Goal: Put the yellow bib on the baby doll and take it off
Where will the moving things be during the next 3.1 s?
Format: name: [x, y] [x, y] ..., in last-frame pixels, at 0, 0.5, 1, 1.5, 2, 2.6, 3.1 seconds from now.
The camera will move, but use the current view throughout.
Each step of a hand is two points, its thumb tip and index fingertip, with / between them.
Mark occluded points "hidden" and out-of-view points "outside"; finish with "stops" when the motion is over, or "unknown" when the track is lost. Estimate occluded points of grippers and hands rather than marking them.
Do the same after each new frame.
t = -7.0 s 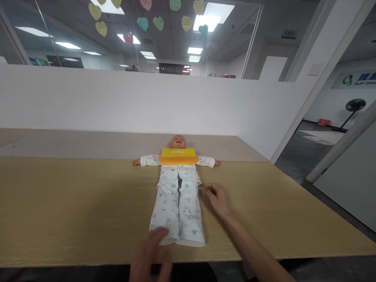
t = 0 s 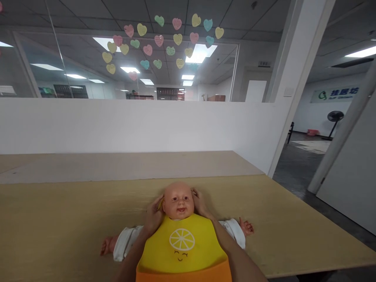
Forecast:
yellow bib with orange pocket: [182, 252] [180, 250] [180, 251] [180, 251] [179, 251] [179, 252] [231, 222]
left hand: [165, 207]/[167, 195] [165, 209]/[169, 199] [165, 210]/[171, 201] [162, 201]/[163, 198] [171, 210]/[171, 200] [171, 220]/[173, 198] [142, 249]/[143, 251]
right hand: [189, 192]/[189, 195] [190, 191]/[190, 198] [191, 192]/[193, 200] [198, 187]/[198, 192] [184, 205]/[181, 196] [174, 210]/[177, 209] [231, 154]/[238, 155]

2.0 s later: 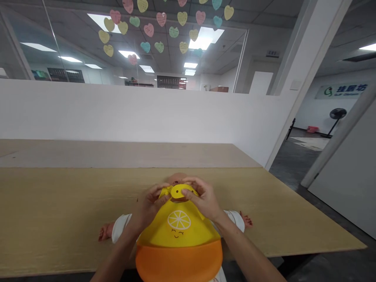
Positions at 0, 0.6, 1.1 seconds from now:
yellow bib with orange pocket: [179, 233] [179, 233] [230, 208]
left hand: [171, 196]/[171, 187] [171, 205]/[173, 185] [143, 230]/[144, 232]
right hand: [184, 192]/[182, 183] [174, 196]/[177, 195] [234, 143]/[241, 145]

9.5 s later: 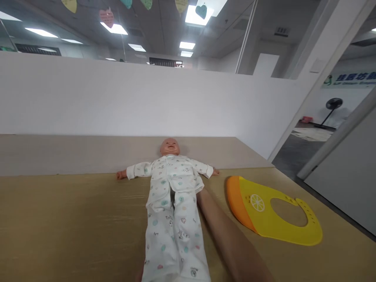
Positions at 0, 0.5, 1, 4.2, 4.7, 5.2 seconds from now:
yellow bib with orange pocket: [263, 208] [263, 208] [263, 208] hidden outside outside

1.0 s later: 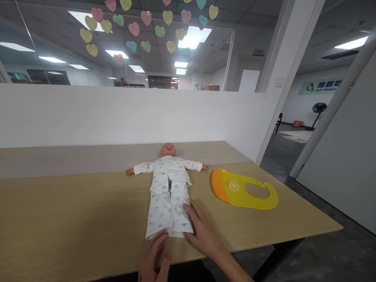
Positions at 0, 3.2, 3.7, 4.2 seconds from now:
yellow bib with orange pocket: [238, 189] hidden [204, 240] [175, 201]

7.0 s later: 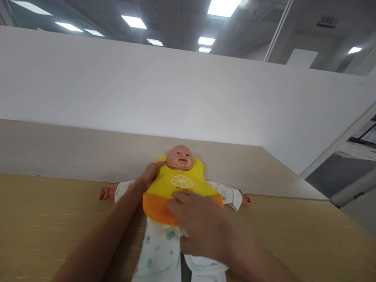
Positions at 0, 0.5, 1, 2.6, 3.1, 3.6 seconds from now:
yellow bib with orange pocket: [182, 188] [181, 190] [180, 195] [183, 200] stops
baby doll in white pajamas: [173, 228] [173, 228] [173, 228] [182, 180] stops
right hand: [184, 234]/[173, 216] [183, 236]/[174, 229] [189, 170]/[186, 173] [184, 163]/[180, 165] [183, 164]/[176, 163] [183, 163]/[177, 162]

